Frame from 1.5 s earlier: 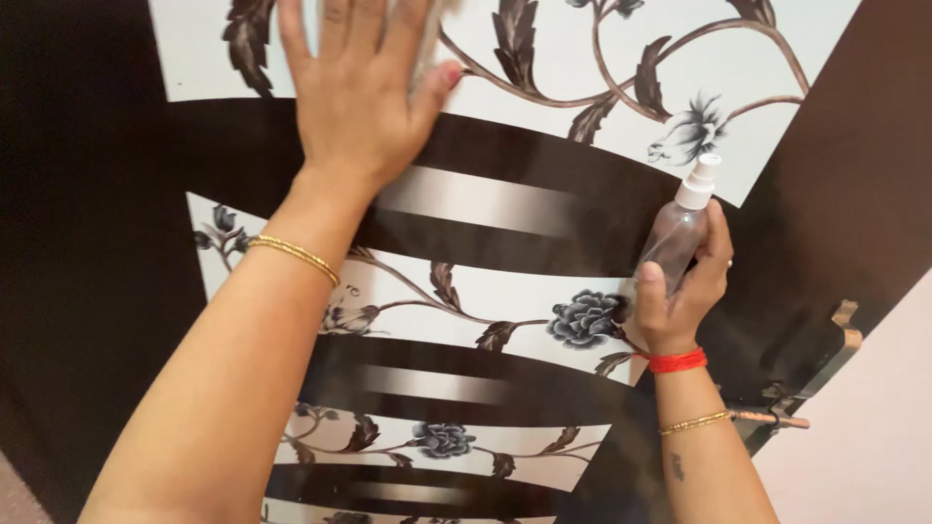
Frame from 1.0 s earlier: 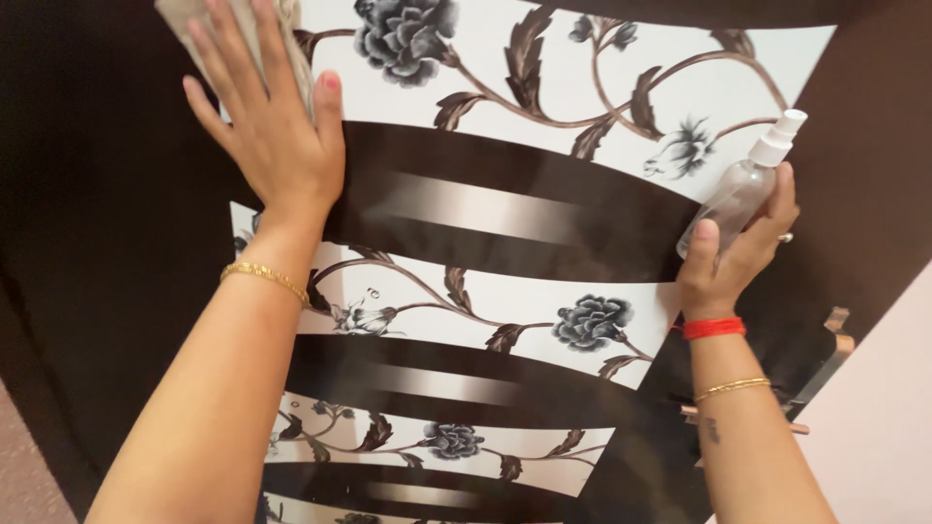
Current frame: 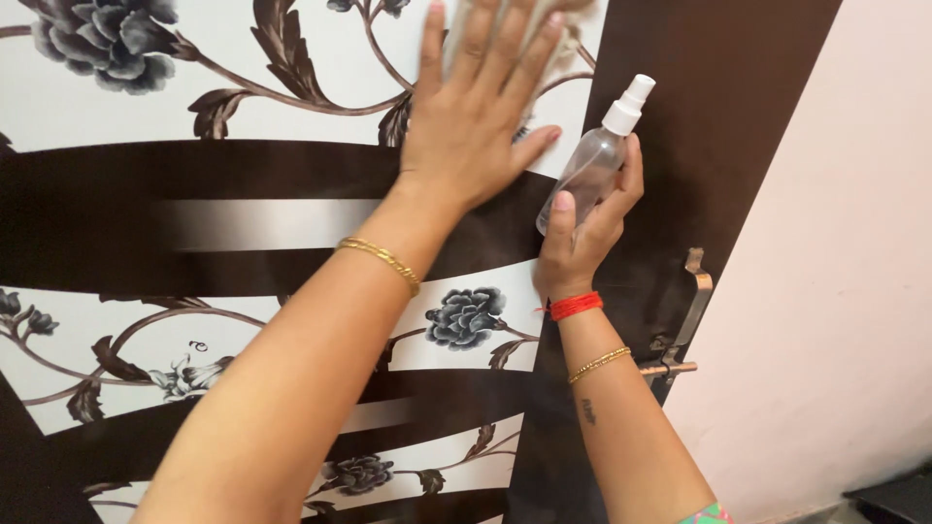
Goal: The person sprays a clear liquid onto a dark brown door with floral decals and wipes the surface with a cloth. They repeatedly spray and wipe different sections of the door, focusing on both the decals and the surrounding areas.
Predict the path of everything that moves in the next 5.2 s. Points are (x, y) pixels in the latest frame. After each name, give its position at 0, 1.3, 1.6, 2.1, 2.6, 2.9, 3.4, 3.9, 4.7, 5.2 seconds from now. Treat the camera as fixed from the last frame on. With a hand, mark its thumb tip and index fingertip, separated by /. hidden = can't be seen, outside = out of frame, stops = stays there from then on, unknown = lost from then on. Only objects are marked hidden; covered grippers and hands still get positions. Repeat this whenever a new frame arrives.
beige cloth: (510, 36) outside (109, 88) (513, 119) (236, 123) outside (275, 150) (508, 219) outside (513, 89)
clear spray bottle with white nozzle: (591, 163) (605, 170) (603, 167) (600, 167) (603, 172) (599, 175) (603, 169) (602, 182) stops
left hand: (558, 127)/(554, 11) outside (240, 140)/(141, 56) (537, 209)/(538, 122) (325, 185)/(271, 98) (89, 180)/outside (370, 203)/(302, 128) (532, 279)/(538, 208) (122, 103)/outside (544, 182)/(541, 86)
right hand: (562, 192)/(633, 147) (575, 203)/(643, 155) (573, 196)/(641, 152) (570, 197)/(638, 150) (575, 208)/(639, 156) (574, 211)/(637, 158) (574, 209)/(637, 155) (579, 218)/(638, 166) (576, 213)/(638, 164) (571, 213)/(634, 163)

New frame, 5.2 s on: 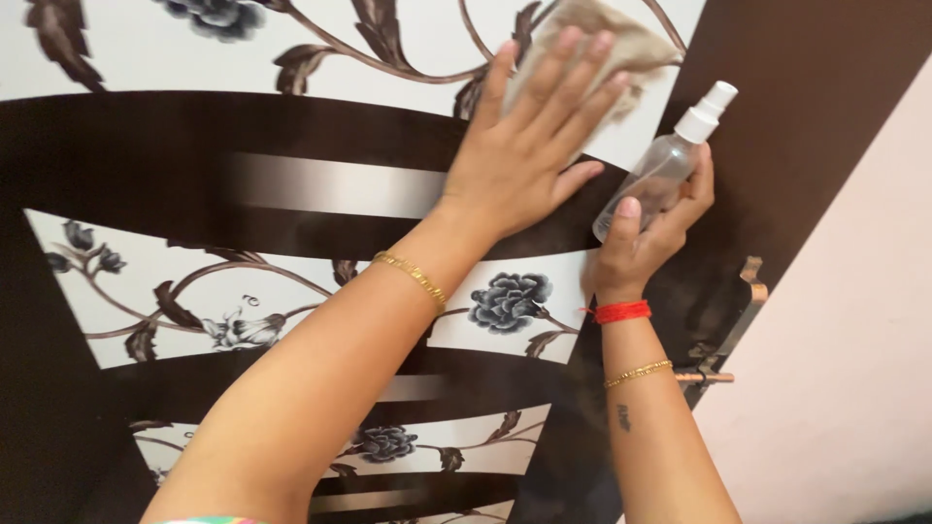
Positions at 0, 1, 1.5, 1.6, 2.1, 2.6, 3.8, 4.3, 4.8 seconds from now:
beige cloth: (587, 65) outside (120, 65) (223, 70) (566, 161) (261, 167) (398, 145) (391, 167) (395, 167)
clear spray bottle with white nozzle: (660, 169) (664, 181) (660, 175) (660, 175) (670, 179) (653, 180) (430, 201) (428, 216) (420, 226)
left hand: (602, 167)/(618, 65) outside (254, 103)/(149, 18) (336, 113)/(253, 23) (583, 247)/(593, 170) (333, 211)/(290, 139) (443, 238)/(422, 172) (435, 255)/(401, 225) (434, 258)/(406, 216)
right hand: (628, 202)/(699, 158) (633, 209)/(702, 162) (627, 206)/(699, 161) (628, 205)/(698, 160) (637, 213)/(705, 165) (622, 216)/(690, 163) (405, 241)/(459, 175) (420, 458)/(442, 388) outside/(412, 490)

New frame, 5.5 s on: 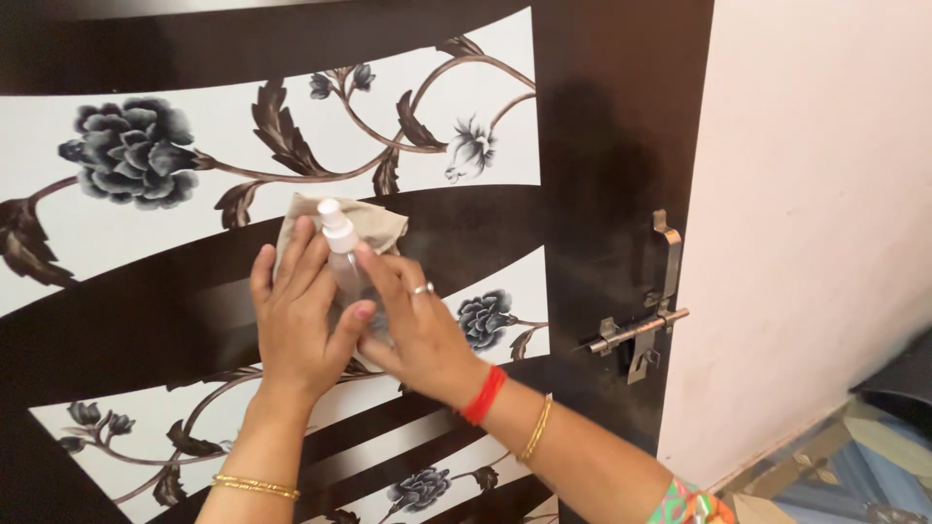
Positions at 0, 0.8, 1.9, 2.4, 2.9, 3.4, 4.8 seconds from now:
beige cloth: (332, 247) (464, 183) (145, 368) (125, 381) (112, 401) (104, 402) (259, 169)
clear spray bottle with white nozzle: (348, 277) (559, 164) (361, 270) (313, 191) (453, 173) (182, 409) (511, 208)
left hand: (377, 301)/(346, 260) (500, 234)/(490, 176) (218, 372)/(173, 329) (205, 389)/(162, 353) (194, 398)/(143, 364) (196, 400)/(144, 369) (343, 215)/(302, 148)
right hand: (356, 330)/(364, 243) (541, 200)/(586, 146) (361, 293)/(358, 214) (299, 248)/(256, 141) (433, 145)/(447, 63) (176, 399)/(89, 355) (483, 215)/(528, 166)

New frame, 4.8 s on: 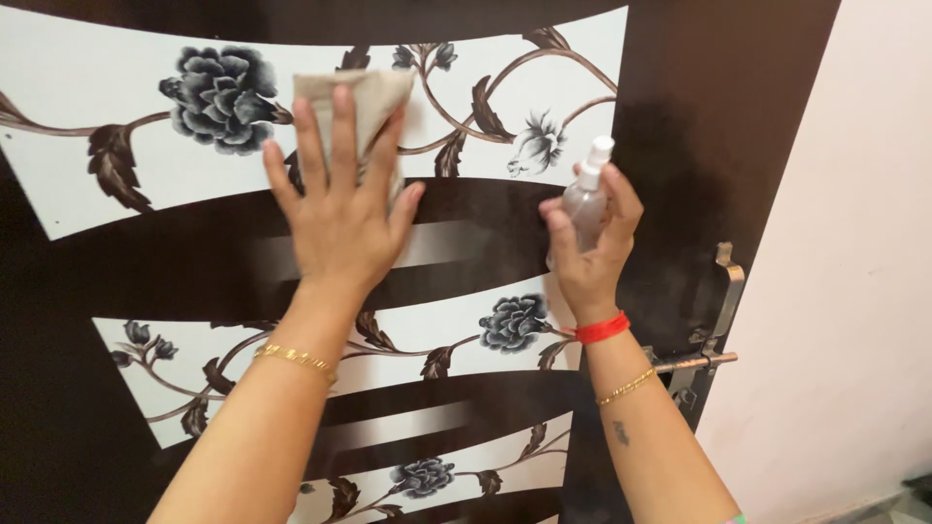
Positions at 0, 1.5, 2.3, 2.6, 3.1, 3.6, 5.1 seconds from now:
beige cloth: (349, 131) (462, 67) (330, 127) (211, 134) (88, 153) (407, 71) (699, 135)
clear spray bottle with white nozzle: (581, 208) (588, 130) (594, 138) (599, 137) (607, 145) (594, 150) (734, 205)
left hand: (416, 188)/(392, 117) (508, 143)/(501, 55) (390, 160)/(368, 99) (284, 150)/(242, 97) (162, 153)/(64, 87) (475, 150)/(445, 55) (684, 203)/(721, 152)
right hand: (551, 211)/(607, 168) (560, 149)/(620, 100) (563, 149)/(618, 106) (567, 156)/(619, 109) (579, 168)/(624, 115) (567, 168)/(621, 117) (714, 210)/(754, 183)

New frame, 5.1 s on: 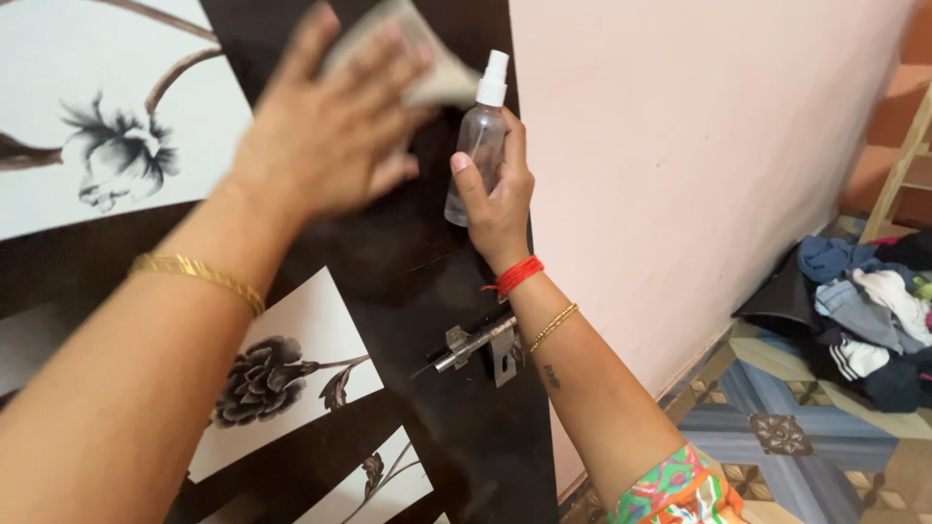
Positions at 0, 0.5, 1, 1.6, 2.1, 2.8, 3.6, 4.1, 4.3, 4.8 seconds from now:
beige cloth: (393, 65) (413, 95) (376, 63) (325, 20) (447, 253) (417, 190) (481, 93) (375, 86) (321, 83) (400, 159)
clear spray bottle with white nozzle: (479, 143) (486, 150) (511, 149) (521, 156) (505, 152) (491, 168) (498, 185) stops
left hand: (417, 161)/(432, 81) (433, 182)/(445, 102) unknown
right hand: (458, 157)/(492, 107) (466, 162)/(498, 115) (490, 156)/(534, 116) (518, 153)/(537, 118) (505, 151)/(506, 117) (485, 183)/(489, 139) (486, 200)/(509, 146) (479, 201)/(504, 150) stops

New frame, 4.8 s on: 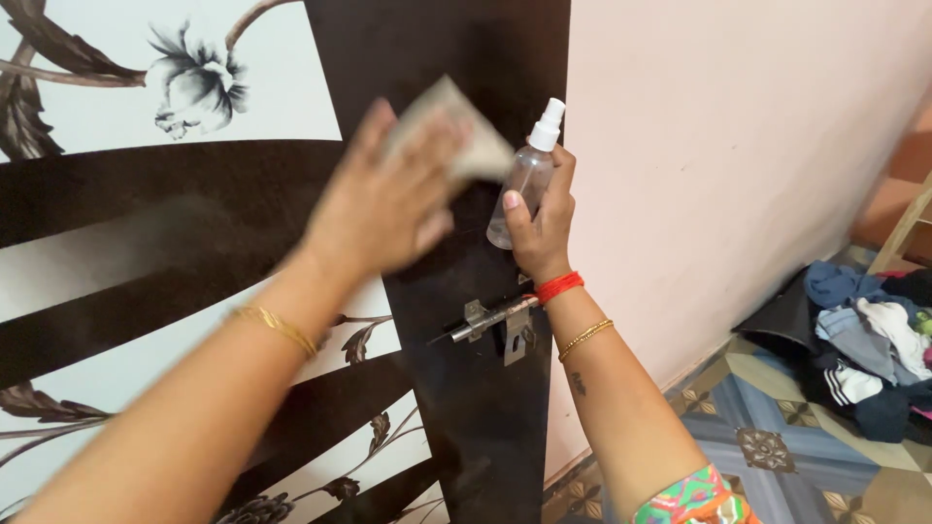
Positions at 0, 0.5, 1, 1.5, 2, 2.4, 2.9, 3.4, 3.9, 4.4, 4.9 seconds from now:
beige cloth: (441, 138) (450, 106) (460, 281) (241, 74) (195, 63) (167, 51) (146, 177) (164, 234) (53, 269) outside outside
clear spray bottle with white nozzle: (526, 178) (523, 178) (520, 175) (513, 184) (302, 108) (204, 107) (112, 320) outside outside outside outside
left hand: (444, 223)/(457, 159) (464, 190)/(473, 124) (445, 326)/(467, 282) (285, 157)/(276, 94) (264, 142)/(216, 40) (230, 257)/(104, 130) (188, 405)/(81, 348) outside outside outside outside
right hand: (507, 190)/(542, 143) (506, 195)/(541, 140) (503, 190)/(535, 134) (496, 193)/(523, 136) (300, 116)/(297, 25) (221, 126)/(231, 38) (125, 318)/(133, 181) (137, 320)/(88, 239) (13, 356)/outside outside outside

